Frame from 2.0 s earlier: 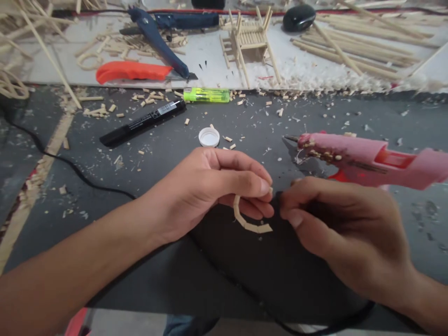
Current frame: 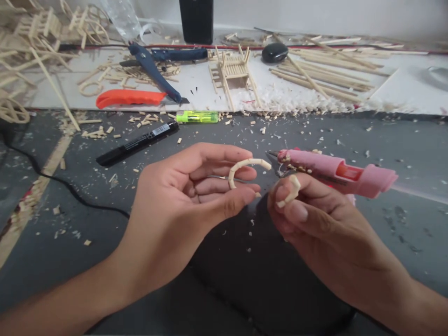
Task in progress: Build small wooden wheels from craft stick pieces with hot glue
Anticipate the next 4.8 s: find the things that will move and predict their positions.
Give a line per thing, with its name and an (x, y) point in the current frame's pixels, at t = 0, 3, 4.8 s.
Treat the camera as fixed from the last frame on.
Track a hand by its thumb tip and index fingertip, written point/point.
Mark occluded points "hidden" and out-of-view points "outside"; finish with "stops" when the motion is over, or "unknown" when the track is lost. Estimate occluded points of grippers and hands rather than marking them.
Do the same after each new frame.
pink hot glue gun: (335, 174) (361, 196) (334, 169)
large segmented wooden wheel rim: (245, 175) (235, 186) (229, 180)
short curved wooden piece: (292, 190) (248, 209) (248, 209)
left hand: (251, 200)/(251, 158) (243, 166)/(245, 172) (238, 160)/(238, 167)
right hand: (279, 201)/(282, 205) (305, 205)/(302, 212) unknown

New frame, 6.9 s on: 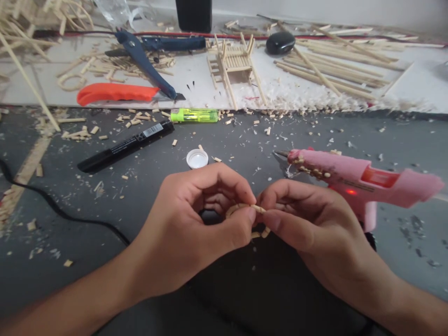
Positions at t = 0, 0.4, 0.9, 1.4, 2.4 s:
large segmented wooden wheel rim: (244, 220) (243, 219) (239, 217) (249, 216) (258, 234)
left hand: (259, 213)/(255, 211) (257, 211)/(254, 213) (250, 209)/(249, 212) (254, 198)/(251, 198) (264, 216)/(263, 220)
right hand: (248, 222)/(264, 221) (250, 220)/(264, 218) (276, 222)/(263, 196) (281, 225)/(279, 204) (268, 215)/(268, 235)

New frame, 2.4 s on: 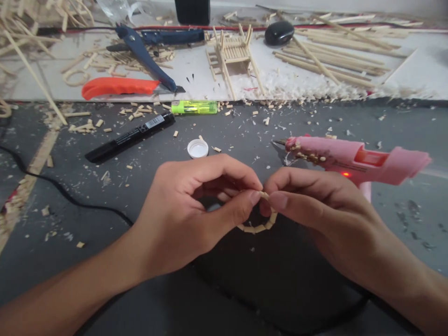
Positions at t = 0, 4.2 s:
pink hot glue gun: (352, 162) (351, 207)
large segmented wooden wheel rim: (255, 212) (250, 185)
left hand: (260, 196)/(259, 198) (252, 176)/(236, 178)
right hand: (264, 193)/(265, 213) (316, 209)/(314, 229)

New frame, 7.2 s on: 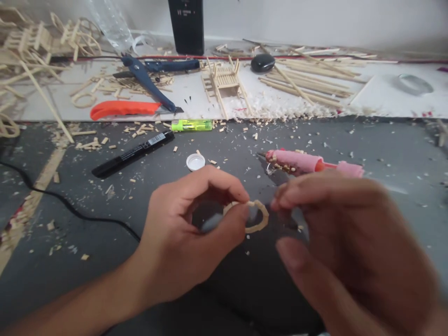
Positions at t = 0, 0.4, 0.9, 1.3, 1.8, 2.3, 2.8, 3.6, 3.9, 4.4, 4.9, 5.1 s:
large segmented wooden wheel rim: (248, 217) (248, 226) (246, 225) (239, 225) (238, 217) (241, 215) (252, 216) (250, 212) (249, 216) (258, 219) (250, 217) (250, 217)
left hand: (250, 209)/(246, 207) (246, 217)/(253, 218) (244, 212)/(249, 215) (245, 212)/(249, 214) (245, 207)/(251, 206) (250, 202)/(252, 208) (257, 205)/(254, 206) (243, 186)/(249, 188) (241, 186)/(247, 184) (262, 199)/(263, 199) (265, 211)/(257, 200) (262, 206)/(258, 202)
right hand: (287, 248)/(293, 205) (278, 216)/(266, 221) (258, 218)/(266, 234) (251, 219)/(256, 234) (246, 227)/(260, 232) (253, 210)/(255, 226) (261, 199)/(263, 221) (260, 199)/(265, 222) (260, 202)/(264, 224) (272, 195)/(266, 220) (261, 196)/(260, 223) (261, 196)/(259, 223)

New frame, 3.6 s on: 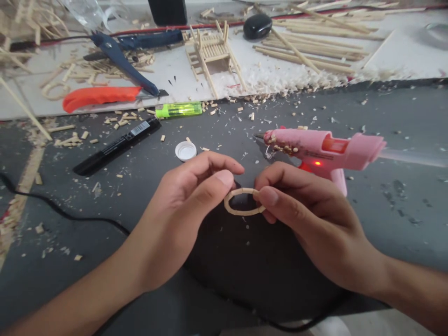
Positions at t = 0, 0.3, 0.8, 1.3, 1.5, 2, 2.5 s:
large segmented wooden wheel rim: (245, 202) (244, 206) (254, 210) (245, 207) (245, 207) (253, 212) (247, 215)
left hand: (235, 173)/(244, 174) (235, 173)/(241, 169) (258, 186)/(259, 185) (262, 199)/(252, 188) (259, 194)/(254, 190) (147, 103)/(156, 109) (172, 96)/(176, 123)
right hand: (255, 186)/(263, 212) (255, 190)/(262, 214) (270, 181)/(264, 209) (257, 182)/(257, 213) (257, 182)/(256, 213) (266, 185)/(263, 214) (259, 185)/(257, 208)

